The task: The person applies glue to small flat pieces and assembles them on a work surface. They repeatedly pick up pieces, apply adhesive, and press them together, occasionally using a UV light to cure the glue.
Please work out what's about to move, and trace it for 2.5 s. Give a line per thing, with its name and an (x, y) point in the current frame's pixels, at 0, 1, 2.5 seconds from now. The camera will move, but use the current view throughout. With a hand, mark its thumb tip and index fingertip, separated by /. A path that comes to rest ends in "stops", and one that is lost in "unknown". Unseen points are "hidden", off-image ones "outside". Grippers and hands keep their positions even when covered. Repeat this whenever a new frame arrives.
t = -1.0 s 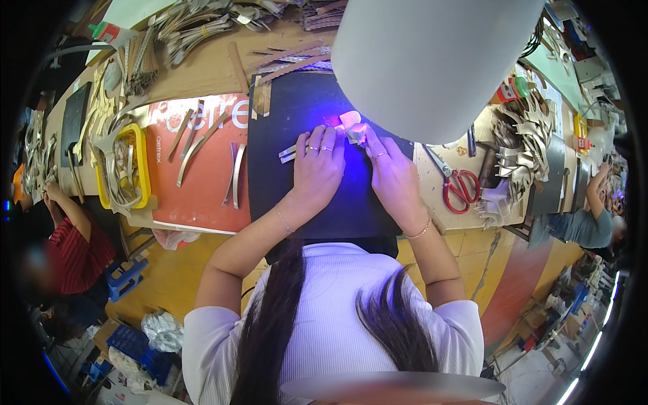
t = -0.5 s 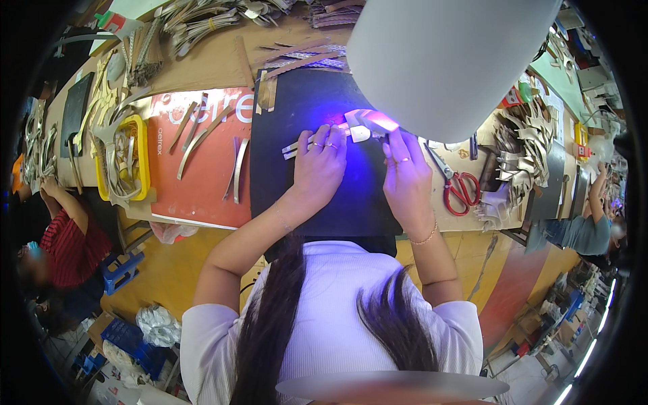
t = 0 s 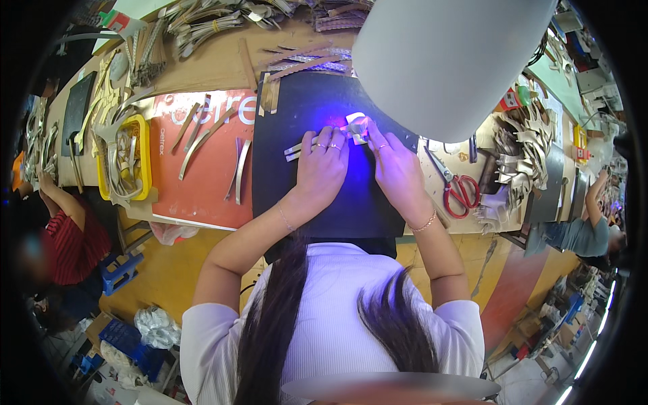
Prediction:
pair of silver strips with wide ends: (319, 141) (334, 138) (365, 174)
small flat metallic piece: (359, 128) (400, 133) hidden
left hand: (341, 156)/(341, 139) (336, 141)/(331, 132) (369, 172)/(359, 155)
right hand: (376, 148)/(372, 132) (412, 141)/(420, 123) (378, 158)/(371, 151)

